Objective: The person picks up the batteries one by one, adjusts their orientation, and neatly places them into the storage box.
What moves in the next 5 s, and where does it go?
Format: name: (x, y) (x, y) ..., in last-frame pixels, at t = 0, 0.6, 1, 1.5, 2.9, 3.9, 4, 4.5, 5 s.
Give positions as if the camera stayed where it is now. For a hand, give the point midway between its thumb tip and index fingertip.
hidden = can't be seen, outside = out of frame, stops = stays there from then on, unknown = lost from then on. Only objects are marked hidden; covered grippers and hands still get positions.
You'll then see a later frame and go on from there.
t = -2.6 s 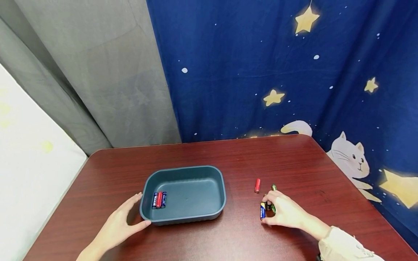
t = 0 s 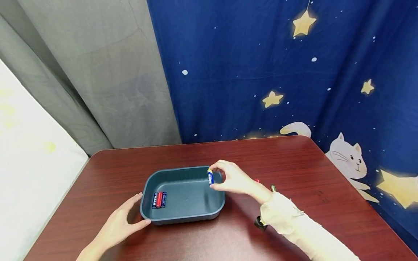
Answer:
blue and yellow battery: (211, 178) (188, 181) (177, 184) (169, 191) (169, 198) stops
right hand: (206, 179) (183, 184) (172, 187) (163, 194) (163, 201) (171, 189) (175, 186) (215, 168) (248, 177)

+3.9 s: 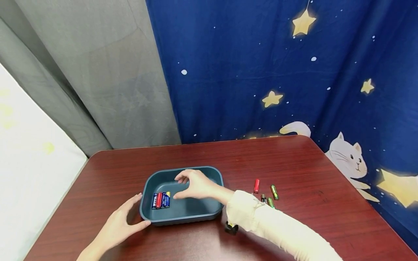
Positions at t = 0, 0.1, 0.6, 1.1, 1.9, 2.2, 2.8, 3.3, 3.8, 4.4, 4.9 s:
black and copper battery: (263, 199) (263, 199) (263, 199) (263, 199) (263, 199) (264, 202) (264, 202) (262, 192) (248, 177) (223, 171) (207, 172)
right hand: (171, 190) (175, 187) (215, 168) (249, 177) (261, 202) (261, 204) (261, 205) (258, 194) (245, 179) (219, 174) (203, 175)

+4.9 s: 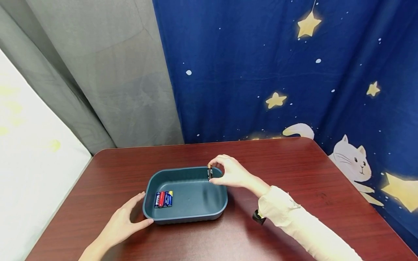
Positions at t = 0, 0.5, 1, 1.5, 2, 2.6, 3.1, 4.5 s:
black and copper battery: (210, 173) (191, 181) (183, 186) (176, 192) (175, 197) stops
right hand: (205, 175) (187, 183) (178, 188) (171, 194) (169, 200) (169, 201) (171, 191) (233, 170)

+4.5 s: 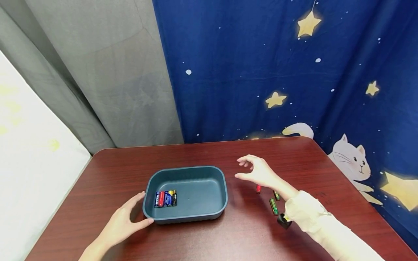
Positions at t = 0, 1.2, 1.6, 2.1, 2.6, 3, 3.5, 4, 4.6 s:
red battery: (259, 188) (259, 188) (259, 186) (259, 183) (252, 173) (236, 170) (215, 173) (195, 182) (184, 188)
right hand: (233, 170) (258, 187) (256, 189) (256, 186) (248, 175) (233, 172) (211, 175) (192, 184) (179, 191)

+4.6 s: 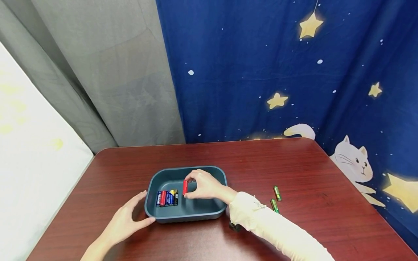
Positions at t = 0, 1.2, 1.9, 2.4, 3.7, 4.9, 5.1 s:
red battery: (185, 188) (182, 195) stops
right hand: (181, 190) (177, 198) (176, 200) (177, 197) (241, 170) (275, 196) (275, 196)

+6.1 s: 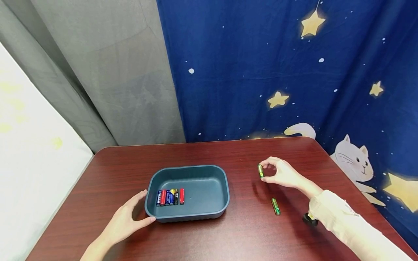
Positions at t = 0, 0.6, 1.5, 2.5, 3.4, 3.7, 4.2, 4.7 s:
green battery: (261, 171) (217, 170) (188, 186) (185, 195) stops
right hand: (257, 173) (214, 173) (184, 188) (181, 197) (182, 191) (191, 182) (227, 173) (257, 184)

